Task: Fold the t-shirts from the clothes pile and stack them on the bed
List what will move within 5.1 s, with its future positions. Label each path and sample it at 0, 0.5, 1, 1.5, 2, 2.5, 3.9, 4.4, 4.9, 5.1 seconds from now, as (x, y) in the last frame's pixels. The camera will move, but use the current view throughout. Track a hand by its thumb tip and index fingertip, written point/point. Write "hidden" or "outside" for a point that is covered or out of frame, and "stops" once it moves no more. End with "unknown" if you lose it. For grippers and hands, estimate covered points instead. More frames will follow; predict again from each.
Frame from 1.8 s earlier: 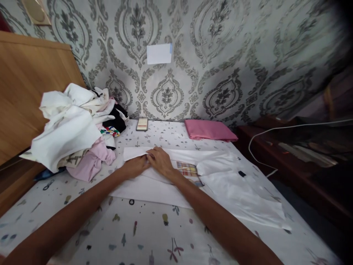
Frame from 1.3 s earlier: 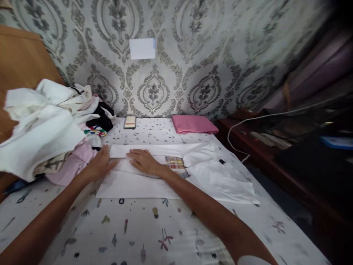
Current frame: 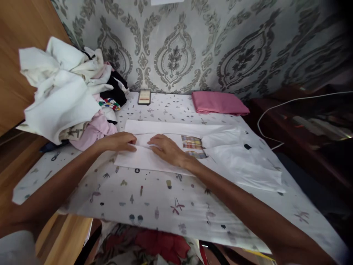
white t-shirt with plaid print: (196, 152) (193, 152) (192, 153) (191, 152) (194, 152) (197, 151) (196, 149) (211, 154) (215, 154) (214, 153)
left hand: (137, 150)/(131, 148) (130, 153)/(132, 146) (126, 150)/(125, 145) (128, 152)/(126, 146) (131, 153)/(131, 140) (145, 166)/(151, 148) (132, 118)/(131, 114) (194, 121)/(191, 119) (200, 128)/(199, 124) (200, 130)/(200, 126)
right hand: (150, 147)/(146, 146) (136, 146)/(135, 147) (149, 158)/(145, 157) (168, 168)/(166, 167) (172, 177)/(165, 166) (188, 169)/(186, 150) (137, 157)/(132, 153) (199, 173)/(188, 162) (207, 175)/(198, 160) (209, 175)/(199, 162)

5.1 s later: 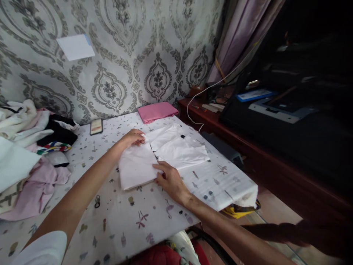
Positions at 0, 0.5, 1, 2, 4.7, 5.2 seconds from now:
white t-shirt with plaid print: (160, 153) (161, 151) (162, 153) (157, 153) (154, 159) (154, 155)
left hand: (146, 139)/(146, 136) (144, 148)/(147, 144) (133, 142)/(135, 135) (119, 144)/(117, 144) (149, 149)/(147, 142) (150, 173)/(158, 150)
right hand: (159, 173)/(150, 167) (153, 166)/(149, 168) (141, 147)/(138, 147) (118, 194)/(123, 177) unknown

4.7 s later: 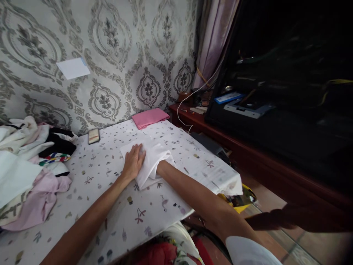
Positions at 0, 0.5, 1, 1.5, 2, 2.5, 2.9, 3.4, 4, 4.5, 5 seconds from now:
left hand: (143, 152)/(142, 146) (146, 173)/(151, 151) (148, 181)/(158, 166) (149, 184)/(160, 172) (142, 148)/(146, 145) (147, 135)/(147, 136) (145, 135)/(146, 135) (167, 168)/(167, 169) (166, 167)/(167, 170) (162, 160)/(166, 162) (148, 139)/(149, 135)

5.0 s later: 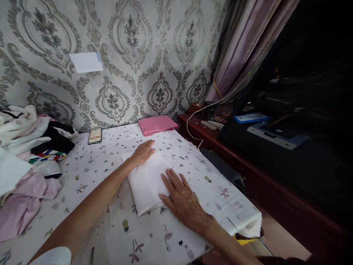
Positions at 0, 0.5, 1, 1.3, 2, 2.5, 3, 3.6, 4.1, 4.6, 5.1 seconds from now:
white t-shirt with plaid print: (153, 180) (149, 181) (148, 181) (149, 182) (155, 177) (135, 173) (145, 148) (161, 124) stops
left hand: (154, 149)/(155, 143) (152, 145)/(150, 146) (154, 143)/(152, 141) (152, 142)/(151, 140) (140, 177)/(138, 172) (111, 169)/(112, 166) (130, 150)/(128, 140) (148, 124)/(147, 125) (147, 127)/(144, 124) (156, 132)/(153, 126) (150, 148)/(146, 140)
right hand: (162, 193)/(162, 176) (151, 180)/(152, 166) (152, 181)/(153, 166) (152, 181)/(152, 167) (149, 152)/(145, 144) (156, 155)/(157, 152) (164, 134)/(163, 131) (174, 124)/(174, 123) (175, 124)/(174, 123) (157, 127)/(156, 122) (155, 135)/(154, 129)

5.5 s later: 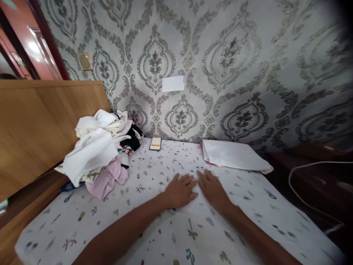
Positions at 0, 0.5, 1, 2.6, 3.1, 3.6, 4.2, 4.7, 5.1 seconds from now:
white t-shirt with small black logo: (120, 128) (120, 128) (120, 128) (125, 118) (125, 120) (173, 188) (144, 168) (178, 188) (185, 240)
left hand: (198, 194)/(196, 182) (142, 172)/(145, 165) (139, 150)/(143, 148) (117, 108)/(116, 105) (119, 91)/(117, 90) (151, 130)/(146, 128) (137, 131)/(141, 134) (146, 226)/(150, 216) (139, 172)/(137, 173)
right hand: (200, 181)/(196, 173) (171, 197)/(167, 187) stops

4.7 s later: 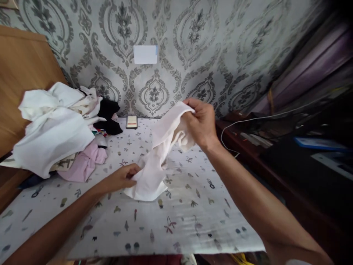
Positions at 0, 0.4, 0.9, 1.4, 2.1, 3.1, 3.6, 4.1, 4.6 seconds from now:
white t-shirt with small black logo: (159, 153) (166, 187) (167, 187) (168, 173) (175, 172) (169, 165) (171, 164) (173, 164) (174, 167)
left hand: (138, 185)/(140, 177) (122, 148)/(120, 149) (132, 157)/(128, 152) (134, 141)/(130, 139) (128, 180)/(127, 180) (145, 122)/(145, 121) (145, 131)/(145, 126) (142, 200)/(145, 206) (154, 182)/(152, 185)
right hand: (182, 110)/(178, 113) (204, 153)/(203, 156) (177, 154)/(174, 152) (196, 141)/(198, 141) (225, 182)/(219, 175) (193, 133)/(193, 132) (197, 149)/(195, 142) (213, 182)/(216, 185) (210, 175)/(205, 168)

